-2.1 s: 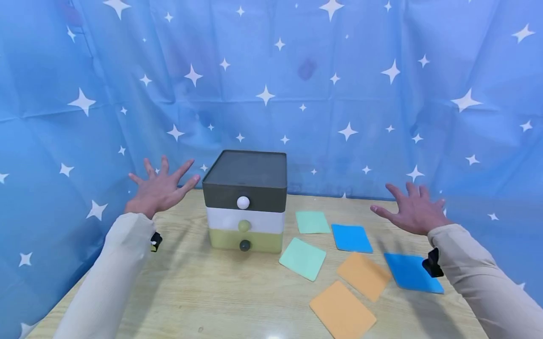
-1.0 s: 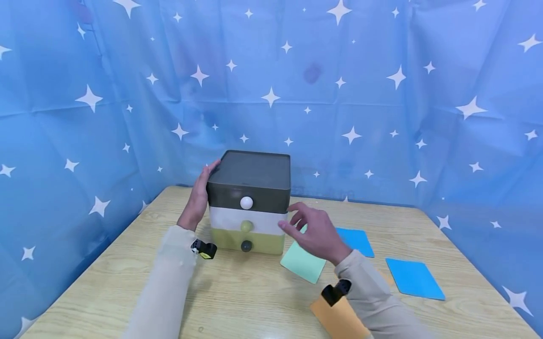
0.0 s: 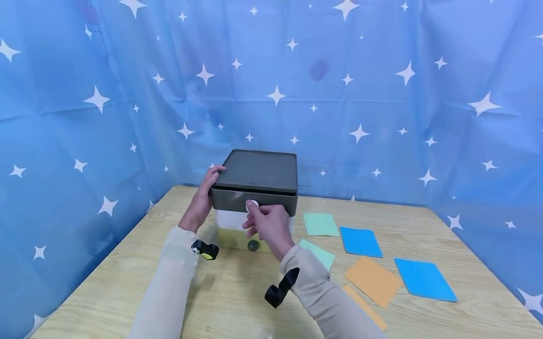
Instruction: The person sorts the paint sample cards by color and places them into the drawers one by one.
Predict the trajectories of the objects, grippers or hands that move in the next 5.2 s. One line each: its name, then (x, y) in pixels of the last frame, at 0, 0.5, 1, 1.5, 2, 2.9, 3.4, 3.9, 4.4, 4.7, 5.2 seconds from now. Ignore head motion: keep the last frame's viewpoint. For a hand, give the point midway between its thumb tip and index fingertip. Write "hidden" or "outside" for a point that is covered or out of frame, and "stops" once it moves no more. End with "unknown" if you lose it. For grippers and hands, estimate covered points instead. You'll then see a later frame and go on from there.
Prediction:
dark gray drawer with white knob: (254, 200) (251, 217) (248, 225) stops
mint green paint card: (318, 254) (318, 254) (318, 254) (318, 254) (318, 254) (303, 262) (307, 266) (310, 267) (318, 267) (321, 265) (322, 260)
right hand: (253, 211) (247, 236) (242, 242) (272, 295) (320, 264) (319, 263) (315, 268) (316, 271) (322, 271) (323, 269) (322, 262)

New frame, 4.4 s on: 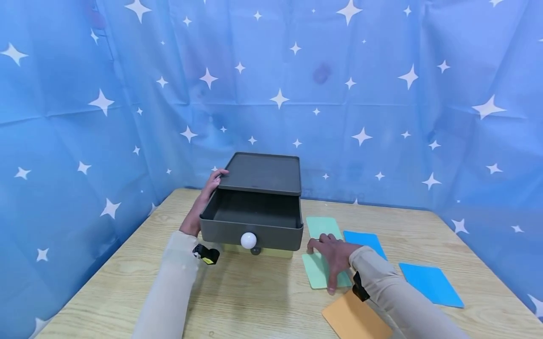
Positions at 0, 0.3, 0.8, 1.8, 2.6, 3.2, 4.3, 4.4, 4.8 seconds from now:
mint green paint card: (322, 270) (325, 268) (326, 263) (307, 201) (267, 210) (266, 219) stops
right hand: (325, 274) (326, 273) (325, 265) (306, 204) (267, 203) (293, 189) (331, 229) stops

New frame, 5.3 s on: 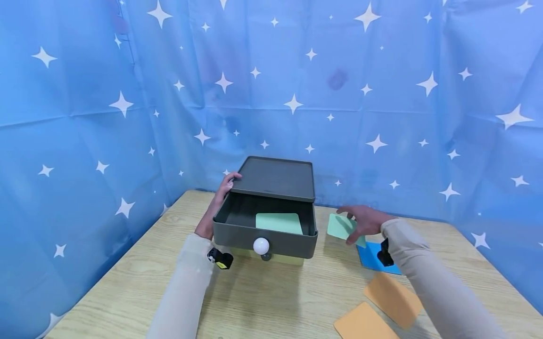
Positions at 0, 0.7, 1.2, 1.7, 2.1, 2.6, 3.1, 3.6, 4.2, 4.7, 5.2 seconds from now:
dark gray drawer with white knob: (264, 235) (264, 235) (264, 235) (264, 235) (264, 235) (264, 235) (264, 234) (263, 233) (266, 217) (270, 206) (271, 203)
mint green paint card: (344, 229) (357, 203) (309, 207) (284, 215) (280, 223) (280, 223) (280, 223) (280, 223) (280, 223) hidden hidden
right hand: (347, 228) (357, 204) (313, 207) (287, 211) (289, 209) (303, 212) (273, 250) (266, 249) (269, 230) (272, 216) (274, 215)

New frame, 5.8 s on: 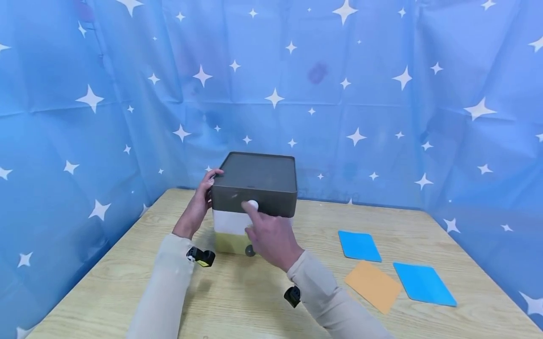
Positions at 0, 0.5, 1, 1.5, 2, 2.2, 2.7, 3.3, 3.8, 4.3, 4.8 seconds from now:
white drawer with green knob: (240, 223) (252, 221) (251, 233) (248, 247) (247, 252) (246, 256) stops
orange paint card: (362, 311) (362, 311) (362, 311) (362, 311) (362, 311) (362, 311) (362, 311) (362, 311) (339, 310) (338, 280) (333, 248)
right hand: (252, 219) (255, 234) (253, 247) (252, 263) (250, 269) (248, 275) (273, 276) (345, 317) (342, 317) (340, 284) (335, 251)

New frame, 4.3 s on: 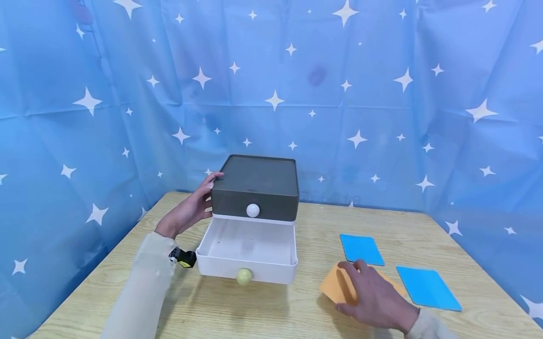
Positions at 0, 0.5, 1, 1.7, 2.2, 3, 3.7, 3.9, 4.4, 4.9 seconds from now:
orange paint card: (343, 287) (337, 254) (296, 244) (264, 248) stops
orange paint card: (378, 293) (378, 293) (378, 293) (378, 293) (378, 293) (378, 293) (378, 293) (366, 289) (355, 276) (327, 252)
right hand: (342, 289) (337, 255) (298, 245) (268, 251) (289, 243) (361, 270) (367, 283) (366, 282) (357, 270) (331, 248)

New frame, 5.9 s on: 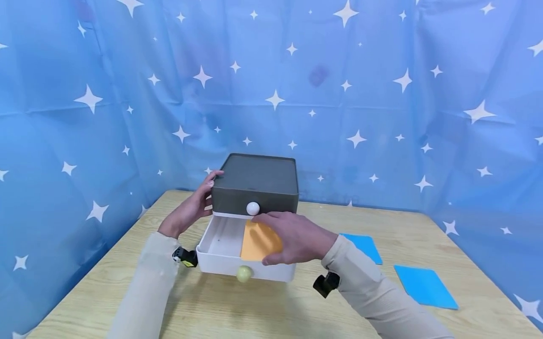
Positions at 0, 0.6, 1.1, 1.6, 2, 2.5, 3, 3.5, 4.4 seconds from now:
white drawer with green knob: (246, 262) (246, 262) (246, 260) (252, 233) (253, 223) stops
olive green drawer with dark knob: hidden hidden hidden (241, 246) (241, 246) (250, 247) (250, 252) (248, 270) (247, 277)
orange paint card: (262, 242) (261, 244) (268, 230) (268, 230) hidden hidden hidden hidden hidden
right hand: (265, 242) (260, 248) (248, 278) (252, 245) (253, 235) (255, 256) (256, 265) (254, 295) (336, 240)

